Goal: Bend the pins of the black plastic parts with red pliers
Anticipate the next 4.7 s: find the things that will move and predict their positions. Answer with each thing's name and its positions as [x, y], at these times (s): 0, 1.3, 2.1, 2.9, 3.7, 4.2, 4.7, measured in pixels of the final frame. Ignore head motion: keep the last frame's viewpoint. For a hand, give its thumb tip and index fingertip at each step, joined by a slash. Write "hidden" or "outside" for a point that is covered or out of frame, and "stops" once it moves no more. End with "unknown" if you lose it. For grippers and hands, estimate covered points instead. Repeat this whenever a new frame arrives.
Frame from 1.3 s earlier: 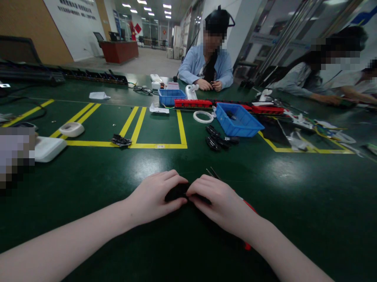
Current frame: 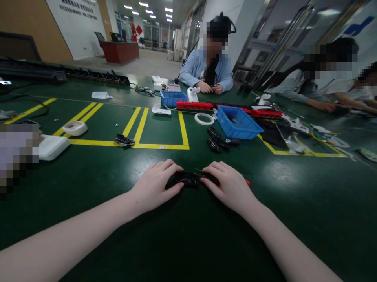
red-handled pliers: [227, 181] [223, 181] [216, 187] [216, 186] [216, 187] [214, 189] [213, 191]
right hand: [203, 178]/[202, 175] [226, 189]/[227, 174] [219, 200]/[219, 176] [222, 194]/[219, 177] [222, 197]/[219, 180] [220, 199]/[217, 182] [218, 201]/[215, 183]

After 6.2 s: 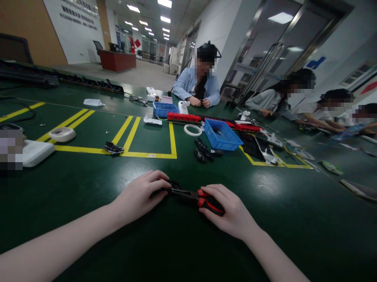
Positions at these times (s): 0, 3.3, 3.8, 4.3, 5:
red-handled pliers: [199, 197] [200, 200] [200, 200] [195, 194] [191, 187]
black plastic part: [167, 187] [162, 187] [165, 185] [164, 183] [160, 182]
left hand: [164, 190]/[171, 189] [162, 190]/[169, 179] [162, 188]/[166, 182] [163, 187]/[165, 185] [162, 188]/[163, 185]
right hand: [204, 207]/[200, 190] outside [211, 228]/[207, 200] [203, 204]/[201, 182] [198, 195]/[196, 178]

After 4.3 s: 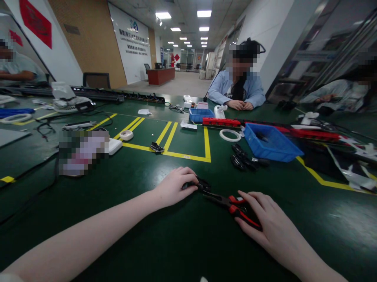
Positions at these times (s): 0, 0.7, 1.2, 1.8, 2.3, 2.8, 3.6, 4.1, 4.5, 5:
red-handled pliers: [231, 204] [226, 195] [219, 178] [218, 178] [219, 179] [220, 180] [220, 182] [220, 183] [221, 185] [221, 191]
black plastic part: [198, 185] [195, 183] [193, 170] [193, 170] [193, 170] [193, 171] [193, 174] [193, 174] [194, 176] [194, 183]
left hand: [197, 188]/[198, 187] [196, 189]/[197, 187] [194, 175]/[195, 174] [194, 173]/[194, 173] [194, 175]/[195, 174] [194, 176]/[195, 176] [194, 178]/[194, 178] [194, 179]/[194, 178] [195, 181]/[196, 178] [196, 190]/[197, 181]
right hand: [240, 217]/[239, 193] [234, 205]/[233, 186] [225, 186]/[224, 174] [225, 184]/[223, 172] [226, 186]/[224, 172] [226, 186]/[224, 173] [226, 190]/[226, 177] [226, 191]/[226, 177] [228, 193]/[227, 178] [228, 198]/[226, 181]

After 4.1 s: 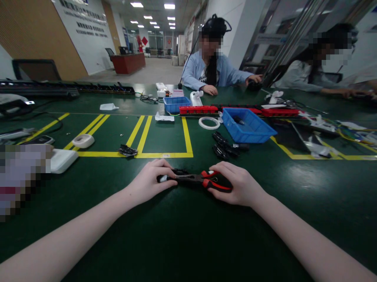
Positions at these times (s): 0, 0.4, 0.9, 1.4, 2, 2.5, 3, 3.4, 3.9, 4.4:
red-handled pliers: [204, 179] [206, 181] [206, 189] stops
black plastic part: [174, 175] [174, 177] [175, 187] stops
left hand: [176, 181]/[176, 180] [176, 184]/[177, 179] [179, 194]/[178, 183] [179, 197]/[175, 185] stops
right hand: [211, 187]/[210, 172] [213, 189]/[211, 173] [214, 195]/[210, 178] stops

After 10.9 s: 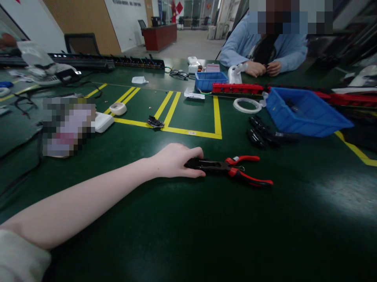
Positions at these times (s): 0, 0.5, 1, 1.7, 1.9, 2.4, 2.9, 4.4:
red-handled pliers: [231, 168] [231, 168] [231, 168] [234, 173] [234, 175] [234, 174] [235, 173] [238, 163]
black plastic part: [196, 164] [195, 164] [197, 164] [199, 165] [199, 165] [200, 164] [201, 165] [205, 164]

